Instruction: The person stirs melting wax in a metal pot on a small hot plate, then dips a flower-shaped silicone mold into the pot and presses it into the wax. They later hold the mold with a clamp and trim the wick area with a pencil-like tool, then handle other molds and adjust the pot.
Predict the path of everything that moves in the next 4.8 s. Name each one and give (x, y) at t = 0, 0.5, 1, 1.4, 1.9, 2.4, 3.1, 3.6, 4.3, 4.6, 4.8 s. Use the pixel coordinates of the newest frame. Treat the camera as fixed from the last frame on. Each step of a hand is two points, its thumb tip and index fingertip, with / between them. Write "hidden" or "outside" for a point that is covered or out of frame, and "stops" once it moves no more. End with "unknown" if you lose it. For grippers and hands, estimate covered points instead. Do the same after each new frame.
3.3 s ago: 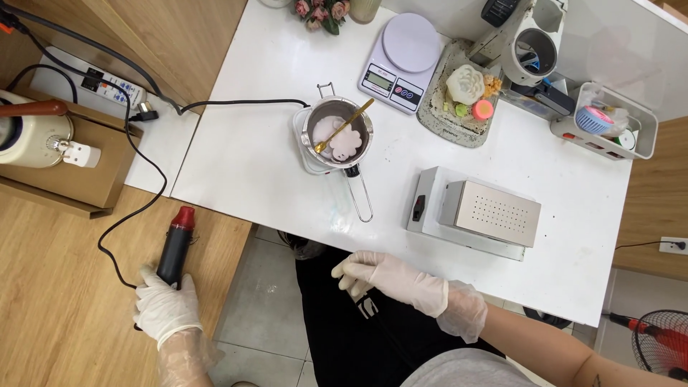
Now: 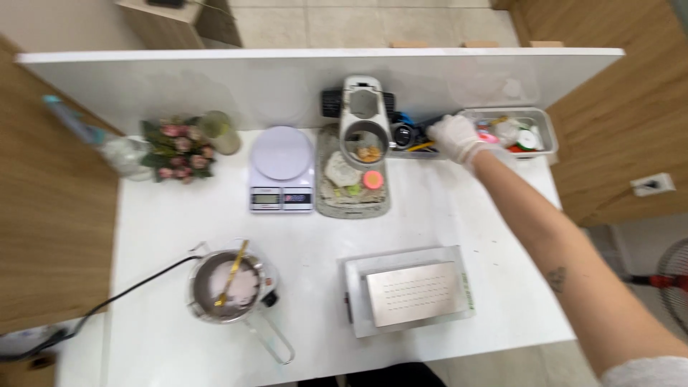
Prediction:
yellow pencil-like tool with white tips: (421, 146) (400, 202) (297, 309) (268, 352) outside (313, 318) (307, 328) stops
right hand: (440, 139)/(437, 139) (423, 211)/(421, 210) (318, 316)/(302, 320) (283, 366)/(287, 362) outside (303, 312)/(284, 326) (275, 336)/(277, 331) (276, 334)/(277, 329) stops

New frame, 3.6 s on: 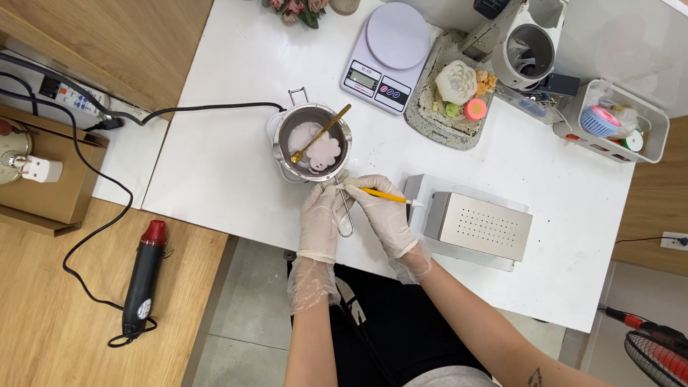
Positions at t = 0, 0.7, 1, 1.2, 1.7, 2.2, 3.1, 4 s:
yellow pencil-like tool with white tips: (382, 195) (381, 192) (381, 192) (381, 194) (378, 188) (382, 188) (391, 167) (393, 169)
left hand: (329, 185)/(340, 172) (330, 186)/(337, 178) (328, 186)/(335, 180) (329, 189)/(337, 181) (330, 189)/(336, 180) (330, 189)/(336, 180) (331, 189)/(338, 177) (314, 193)/(331, 182)
right hand: (352, 189)/(352, 186) (349, 182)/(350, 185) (350, 183)/(349, 183) (351, 187)/(349, 187) (348, 181)/(349, 180) (352, 182)/(351, 179) (356, 164)/(358, 173) (372, 157)/(363, 159)

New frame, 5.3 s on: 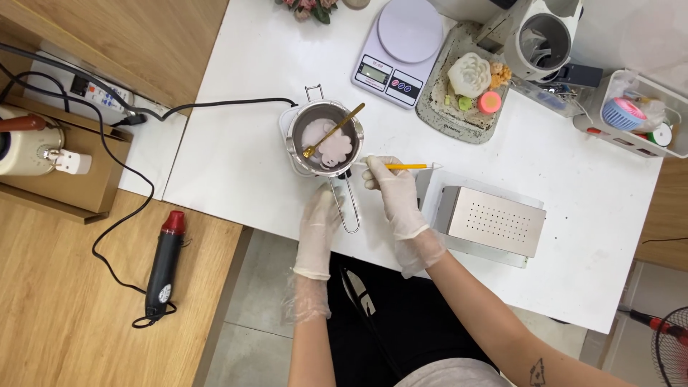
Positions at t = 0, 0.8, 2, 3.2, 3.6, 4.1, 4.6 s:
yellow pencil-like tool with white tips: (401, 167) (387, 183) (386, 183) (395, 175) (394, 176) (387, 191) (376, 207)
left hand: (322, 195)/(320, 187) (338, 190)/(340, 176) (336, 192)/(337, 178) (323, 176)/(339, 170) (324, 174)/(343, 168) (332, 175)/(350, 167) (336, 177)/(353, 165)
right hand: (372, 160)/(369, 165) (363, 177)/(353, 173) (361, 177)/(355, 172) (363, 169)/(363, 176) (363, 173)/(362, 180) (361, 189)/(365, 188) (358, 199)/(352, 187)

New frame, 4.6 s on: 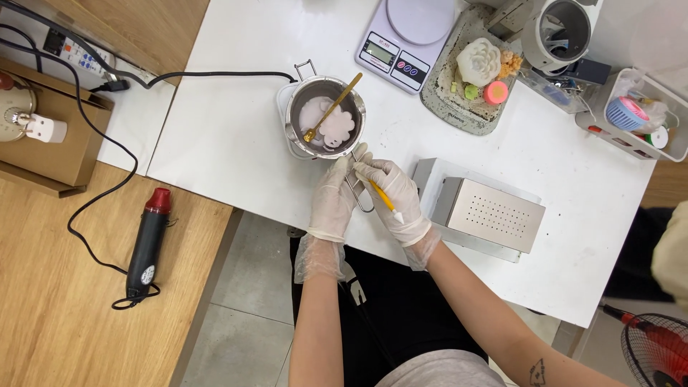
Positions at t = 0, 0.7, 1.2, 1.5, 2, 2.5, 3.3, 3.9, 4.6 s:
yellow pencil-like tool with white tips: (380, 192) (383, 188) (389, 181) (390, 176) (394, 169) (400, 170) (397, 169) (401, 154) (412, 137)
left hand: (339, 157)/(357, 146) (340, 161)/(355, 148) (330, 152)/(352, 144) (327, 152)/(345, 145) (326, 151)/(347, 145) (327, 153)/(347, 144) (329, 150)/(349, 144) (327, 150)/(352, 145) (335, 152)/(355, 147)
right hand: (362, 182)/(357, 169) (361, 176)/(358, 163) (362, 171)/(364, 162) (361, 164)/(364, 157) (364, 161)/(366, 155) (366, 159)/(367, 154) (366, 159)/(368, 154) (367, 146)/(367, 140) (383, 135)/(376, 143)

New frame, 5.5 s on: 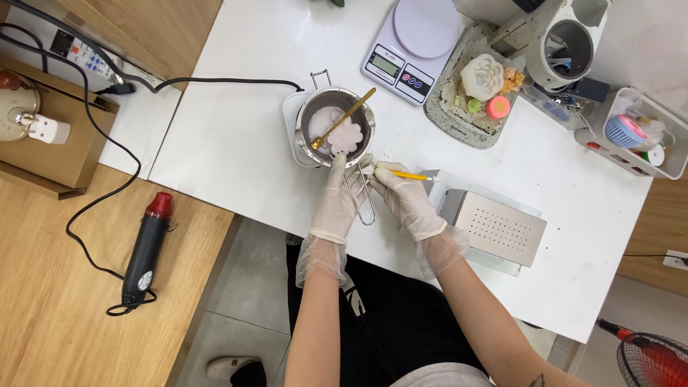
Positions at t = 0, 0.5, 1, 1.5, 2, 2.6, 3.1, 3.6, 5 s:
yellow pencil-like tool with white tips: (403, 174) (399, 175) (399, 174) (410, 164) (416, 169) (439, 166) (436, 143) (401, 160) (380, 153)
left hand: (339, 156)/(361, 156) (337, 154)/(364, 157) (336, 157)/(353, 158) (337, 155)/(355, 156) (309, 180)/(340, 181) (361, 123)/(348, 113) (352, 190)/(353, 182) (340, 175)/(365, 175) (345, 176)/(370, 176)
right hand: (382, 171)/(379, 166) (382, 168)/(380, 166) (384, 168)/(377, 159) (387, 157)/(387, 152) (396, 158)/(394, 154) (418, 155)/(414, 149) (412, 137)/(410, 143) (370, 157)/(376, 159) (356, 149)/(360, 153)

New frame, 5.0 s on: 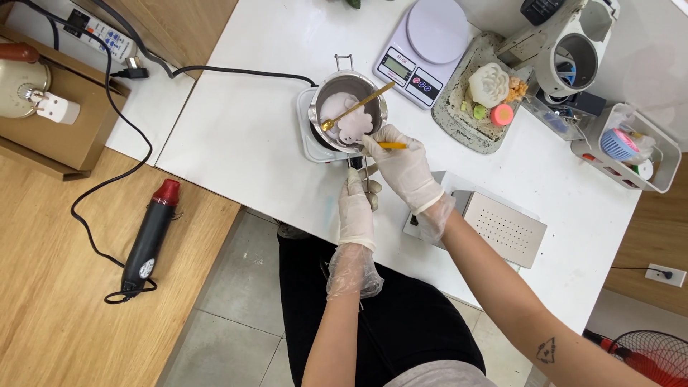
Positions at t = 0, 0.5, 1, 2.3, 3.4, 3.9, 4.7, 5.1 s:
yellow pencil-like tool with white tips: (389, 145) (390, 128) (388, 119) (411, 150) (418, 141) (398, 165) (384, 172) (401, 156)
right hand: (365, 140)/(369, 145) (362, 131)/(368, 133) (361, 124)/(371, 126) (381, 144)/(383, 144) (394, 126)/(397, 137) (375, 149)/(377, 155) (352, 155)/(355, 163) (375, 140)/(380, 149)

